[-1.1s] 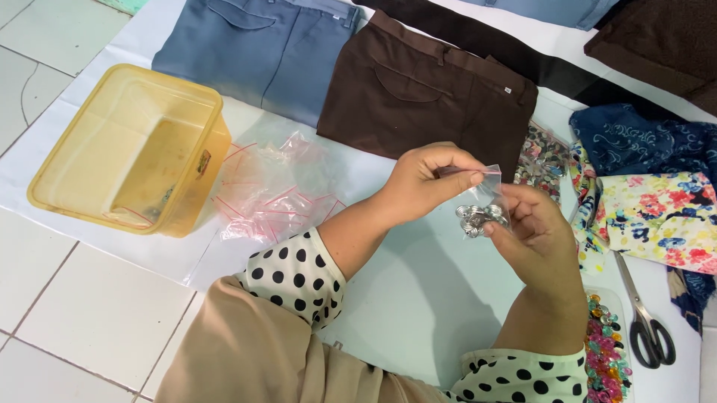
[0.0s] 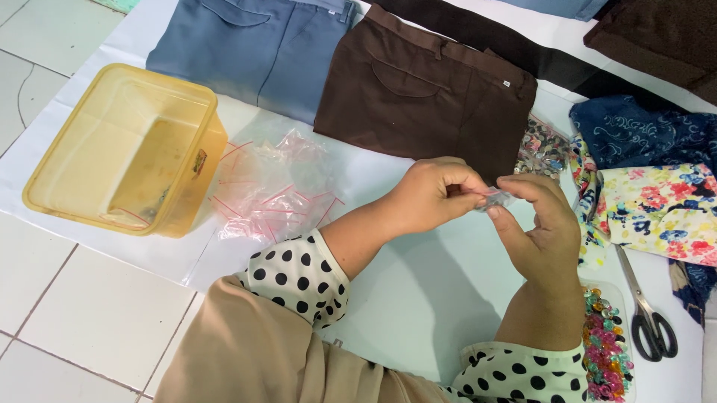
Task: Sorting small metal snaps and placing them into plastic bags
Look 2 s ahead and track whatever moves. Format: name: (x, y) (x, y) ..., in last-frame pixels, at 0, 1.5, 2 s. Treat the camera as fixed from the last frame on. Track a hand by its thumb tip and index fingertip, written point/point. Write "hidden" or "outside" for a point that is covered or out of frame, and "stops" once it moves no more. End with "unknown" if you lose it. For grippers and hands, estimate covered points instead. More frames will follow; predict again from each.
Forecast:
small zip bag of metal snaps: (493, 200) (255, 255) (128, 206)
left hand: (481, 198)/(486, 198) (197, 261)/(215, 253) (72, 188)/(69, 177)
right hand: (495, 205)/(502, 183) (287, 237)/(288, 237) (145, 193)/(144, 180)

